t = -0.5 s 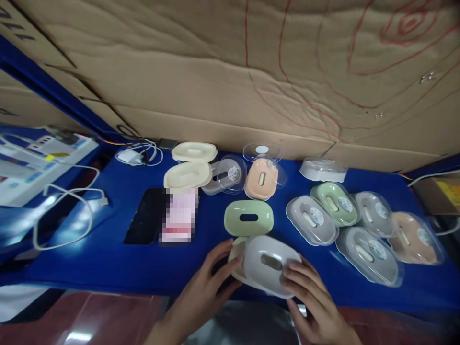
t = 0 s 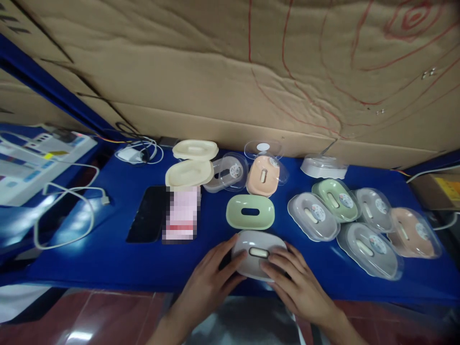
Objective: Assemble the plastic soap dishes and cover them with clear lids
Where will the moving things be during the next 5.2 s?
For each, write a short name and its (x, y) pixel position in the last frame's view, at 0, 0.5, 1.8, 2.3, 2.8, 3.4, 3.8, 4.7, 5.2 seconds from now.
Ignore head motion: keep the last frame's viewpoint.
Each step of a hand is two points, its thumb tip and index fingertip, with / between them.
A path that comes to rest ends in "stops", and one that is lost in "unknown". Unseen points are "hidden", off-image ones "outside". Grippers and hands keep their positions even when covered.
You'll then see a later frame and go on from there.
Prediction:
gray slotted soap dish insert: (259, 254) (257, 252) (261, 247) (263, 254) (388, 177) (359, 175) stops
clear lid with round sticker: (233, 170) (237, 166) (260, 242) (264, 249) (391, 172) (361, 171) stops
green slotted soap dish insert: (250, 212) (250, 212) (250, 212) (250, 212) (256, 205) (247, 226) (248, 232) (231, 242) (231, 230)
gray slotted soap dish insert: (223, 174) (223, 174) (223, 174) (223, 174) (223, 174) (223, 174) (221, 175) (229, 200) (228, 195)
cream soap dish base: (195, 149) (195, 149) (195, 149) (195, 149) (195, 149) (195, 149) (195, 149) (195, 152) (230, 250)
left hand: (240, 272)/(247, 254) (241, 185)/(246, 169) (242, 265)/(262, 251) (249, 272)/(258, 252) (245, 228)/(255, 215) (240, 245)/(248, 238) (242, 250)/(252, 244) (177, 158)/(187, 158) (191, 270)/(208, 266)
right hand: (275, 279)/(261, 266) (270, 277)/(262, 257) (273, 271)/(270, 246) (282, 269)/(274, 251) (386, 188)/(411, 171) (326, 182)/(320, 177) (239, 192)/(231, 179) (257, 244)/(236, 233) (238, 208)/(232, 202)

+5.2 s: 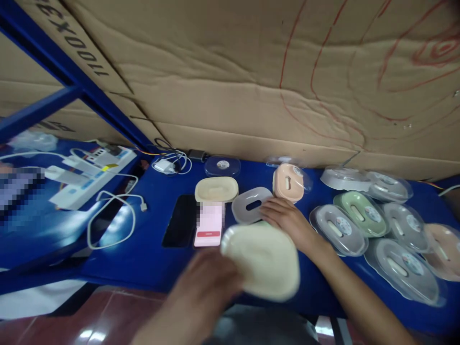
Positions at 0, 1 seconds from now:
green slotted soap dish insert: (259, 240) (254, 222)
gray slotted soap dish insert: (253, 205) (293, 270)
cream soap dish base: (261, 260) (291, 297)
left hand: (228, 277)/(242, 274) (276, 291)/(287, 270)
right hand: (262, 218)/(256, 212) (315, 306)/(303, 290)

